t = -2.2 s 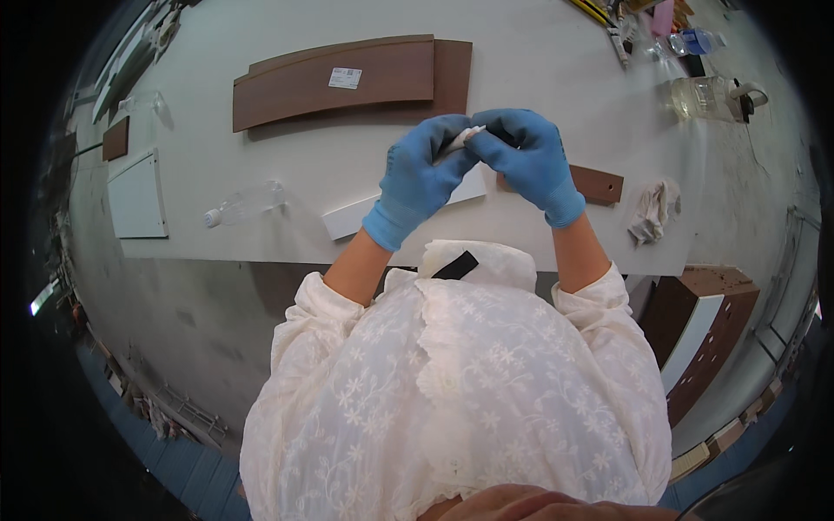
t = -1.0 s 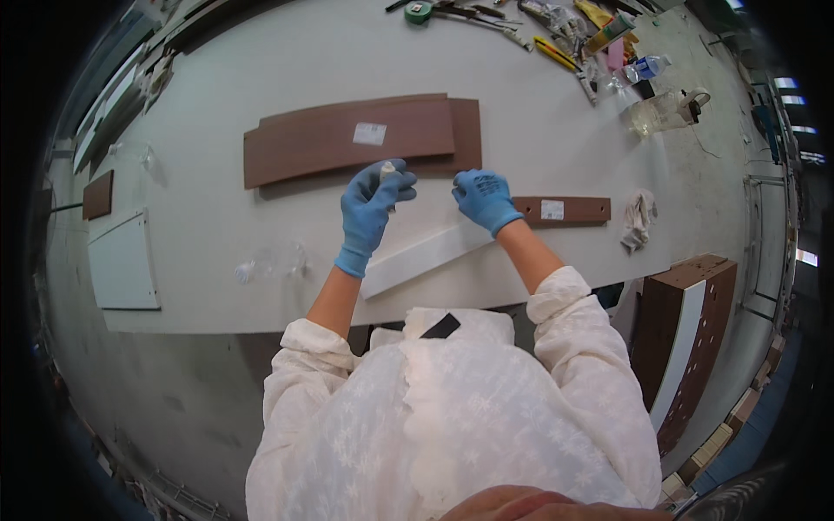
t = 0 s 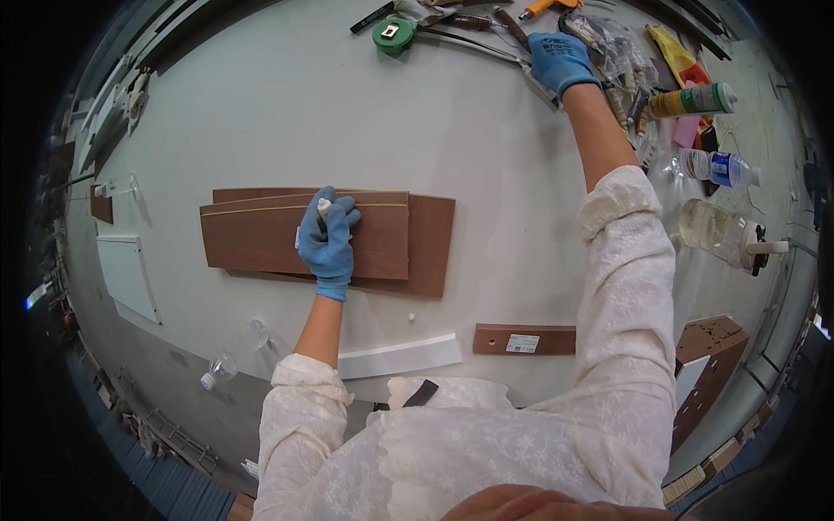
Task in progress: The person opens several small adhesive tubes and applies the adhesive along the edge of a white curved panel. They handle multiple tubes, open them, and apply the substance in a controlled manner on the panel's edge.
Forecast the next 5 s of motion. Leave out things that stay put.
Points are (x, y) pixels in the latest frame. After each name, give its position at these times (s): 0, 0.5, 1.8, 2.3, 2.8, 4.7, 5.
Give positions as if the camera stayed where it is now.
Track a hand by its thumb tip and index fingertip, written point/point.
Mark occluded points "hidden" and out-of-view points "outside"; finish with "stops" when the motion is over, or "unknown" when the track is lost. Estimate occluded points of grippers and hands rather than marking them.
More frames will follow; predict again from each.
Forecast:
small white adhesive tube: (323, 210) (328, 198) (407, 399) (347, 469) (322, 478) (304, 493) (303, 491)
thin metal scraper blade: hidden hidden hidden (419, 452) (351, 463) (332, 487) (332, 486)
left hand: (335, 205)/(328, 190) (340, 198)/(334, 181) (407, 405)/(423, 383) (352, 481)/(367, 459) (325, 491)/(335, 469) (304, 500)/(310, 487) (304, 497)/(309, 485)
right hand: (541, 56)/(538, 49) (554, 82)/(559, 81) (623, 368)/(629, 357) (425, 468)/(408, 448) (353, 473)/(341, 452) (342, 493)/(333, 484) (342, 493)/(332, 483)

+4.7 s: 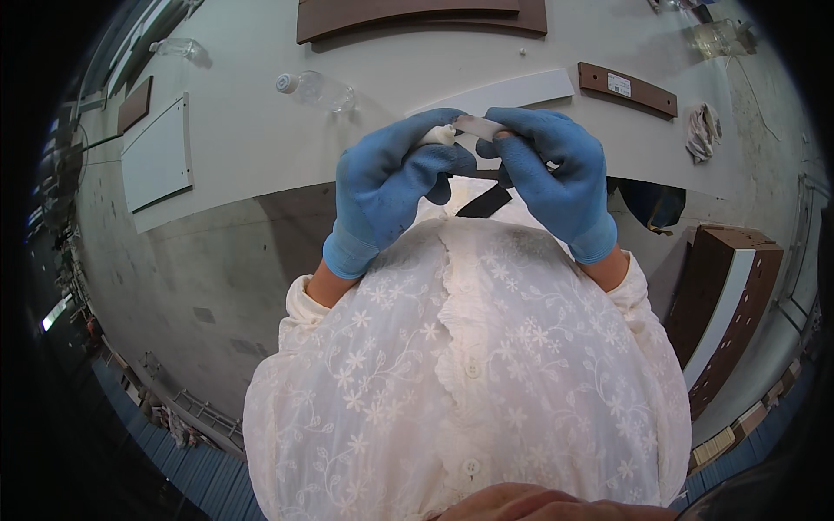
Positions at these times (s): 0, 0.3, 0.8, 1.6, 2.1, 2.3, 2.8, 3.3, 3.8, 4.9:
small white adhesive tube: (437, 137) (435, 136) (436, 138) (437, 139) (439, 134) (437, 133) (432, 133) (385, 124) (397, 127) (401, 129)
thin metal scraper blade: (487, 130) (486, 129) (485, 131) (488, 133) (488, 130) (487, 129) (484, 134) (479, 106) (470, 108) (468, 113)
left hand: (437, 148)/(453, 118) (435, 146)/(451, 116) (434, 150)/(449, 119) (435, 148)/(453, 122) (435, 144)/(456, 118) (433, 143)/(453, 116) (425, 146)/(446, 118) (392, 124)/(396, 112) (405, 128)/(407, 113) (409, 132)/(410, 116)
right hand: (504, 139)/(491, 116) (504, 140)/(489, 116) (503, 141)/(488, 120) (505, 142)/(488, 120) (506, 138)/(489, 119) (504, 139)/(488, 120) (497, 138)/(475, 127) (487, 115)/(476, 102) (471, 122)/(473, 111) (465, 122)/(472, 112)

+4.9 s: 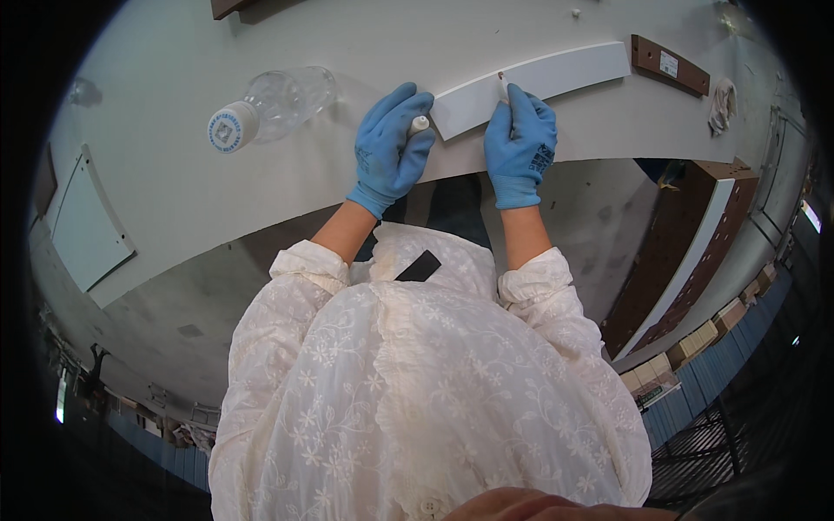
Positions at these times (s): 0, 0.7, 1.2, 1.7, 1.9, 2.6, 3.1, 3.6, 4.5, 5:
small white adhesive tube: (418, 125) (419, 125) (420, 125) (419, 125) (419, 124) (476, 202) (494, 203) (497, 90) (523, 101) (520, 99)
long narrow white panel: (529, 78) (529, 78) (529, 78) (529, 78) (529, 78) (547, 93) (483, 94) (495, 112) (548, 110) (538, 107)
thin metal scraper blade: (504, 91) (493, 92) (495, 91) (496, 89) (481, 94) (543, 114) (526, 99) (533, 214) (586, 151) (577, 138)
left hand: (431, 129)/(428, 104) (433, 130)/(428, 103) (430, 127)/(427, 104) (430, 128)/(427, 104) (430, 127)/(427, 104) (477, 206)/(485, 188) (498, 211)/(505, 193) (500, 99)/(513, 84) (537, 111)/(529, 93) (532, 109)/(527, 90)
right hand: (502, 105)/(508, 89) (495, 110)/(500, 92) (493, 109)/(501, 92) (493, 107)/(500, 91) (481, 113)/(488, 95) (542, 122)/(540, 113) (533, 117)/(534, 104) (554, 191)/(552, 182) (585, 160)/(590, 155) (589, 144)/(589, 139)

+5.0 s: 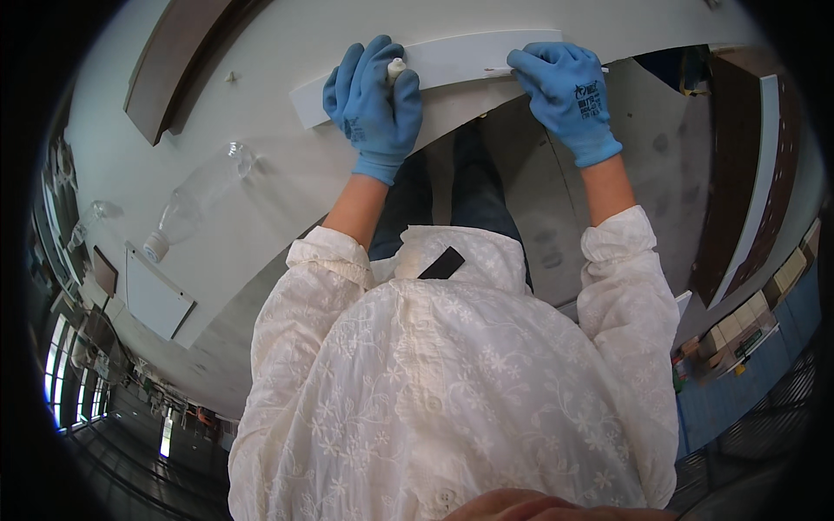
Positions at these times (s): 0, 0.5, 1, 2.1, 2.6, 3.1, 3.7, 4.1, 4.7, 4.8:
small white adhesive tube: (395, 69) (394, 70) (396, 70) (398, 70) (407, 70) (430, 82) (427, 82) (434, 88) stops
long narrow white panel: (427, 64) (431, 63) (430, 64) (429, 65) (436, 64) (469, 78) (469, 76) (477, 79) stops
thin metal scraper blade: (506, 70) (534, 82) (523, 84) (488, 97) (543, 107) (542, 105) (542, 98) (543, 99) (535, 98) (534, 97)
left hand: (413, 72)/(400, 55) (414, 71)/(400, 54) (415, 71)/(401, 55) (420, 73)/(403, 56) (424, 75)/(408, 59) (448, 87)/(432, 76) (445, 87)/(430, 75) (454, 93)/(435, 82) stops
right hand: (526, 71)/(519, 65) (535, 91)/(536, 78) (522, 95)/(523, 88) (490, 103)/(484, 106) (540, 101)/(535, 99) (531, 108)/(545, 100) (536, 107)/(544, 95) (532, 107)/(545, 98) (525, 103)/(541, 95) (524, 103)/(538, 95)

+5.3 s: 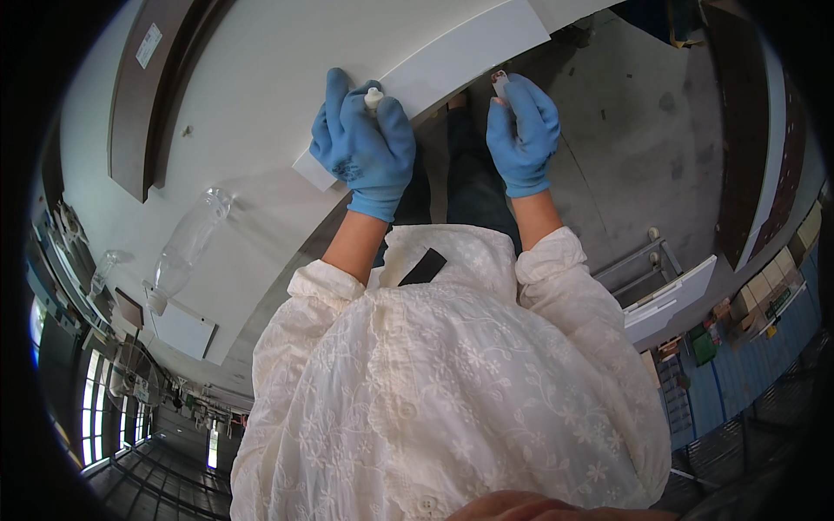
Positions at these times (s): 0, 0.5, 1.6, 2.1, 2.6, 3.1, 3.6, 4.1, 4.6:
small white adhesive tube: (373, 99) (374, 98) (376, 100) (394, 129) (406, 135) (407, 131) stops
thin metal scraper blade: (500, 86) (503, 86) (475, 95) (436, 127) (439, 131) stops
left hand: (394, 99)/(373, 92) (395, 100)/(375, 92) (396, 101)/(376, 90) (407, 138)/(401, 114) (411, 147)/(414, 126) (412, 143)/(416, 124) stops
right hand: (495, 97)/(502, 86) (500, 99)/(506, 86) (483, 108)/(481, 93) (450, 131)/(435, 116) (448, 138)/(435, 120) (451, 134)/(436, 119) stops

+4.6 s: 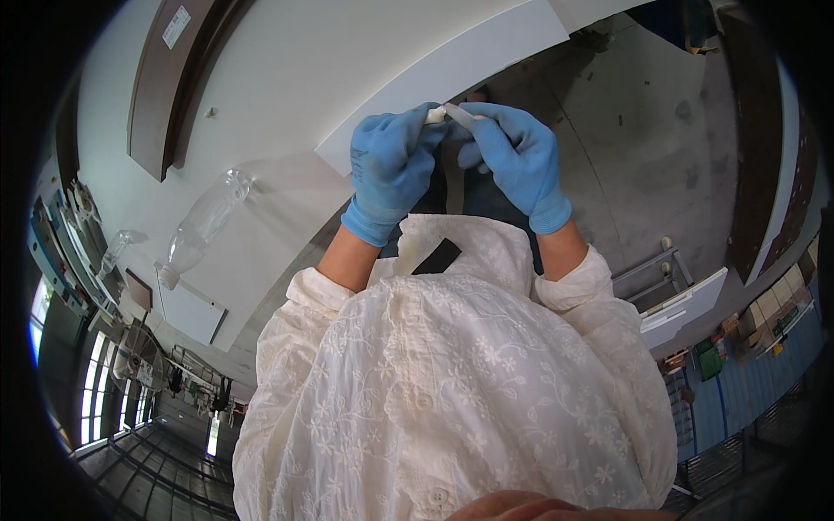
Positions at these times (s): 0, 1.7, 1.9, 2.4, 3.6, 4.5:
small white adhesive tube: (434, 116) (390, 92) stops
thin metal scraper blade: (465, 117) (523, 71) (524, 71) (527, 76) (524, 77) (512, 80)
left hand: (431, 133)/(441, 110) (404, 94)/(400, 83) stops
right hand: (473, 120)/(457, 109) (519, 87)/(530, 82) (522, 85)/(531, 83) (527, 88)/(533, 85) (522, 87)/(528, 80) (507, 91)/(515, 88)

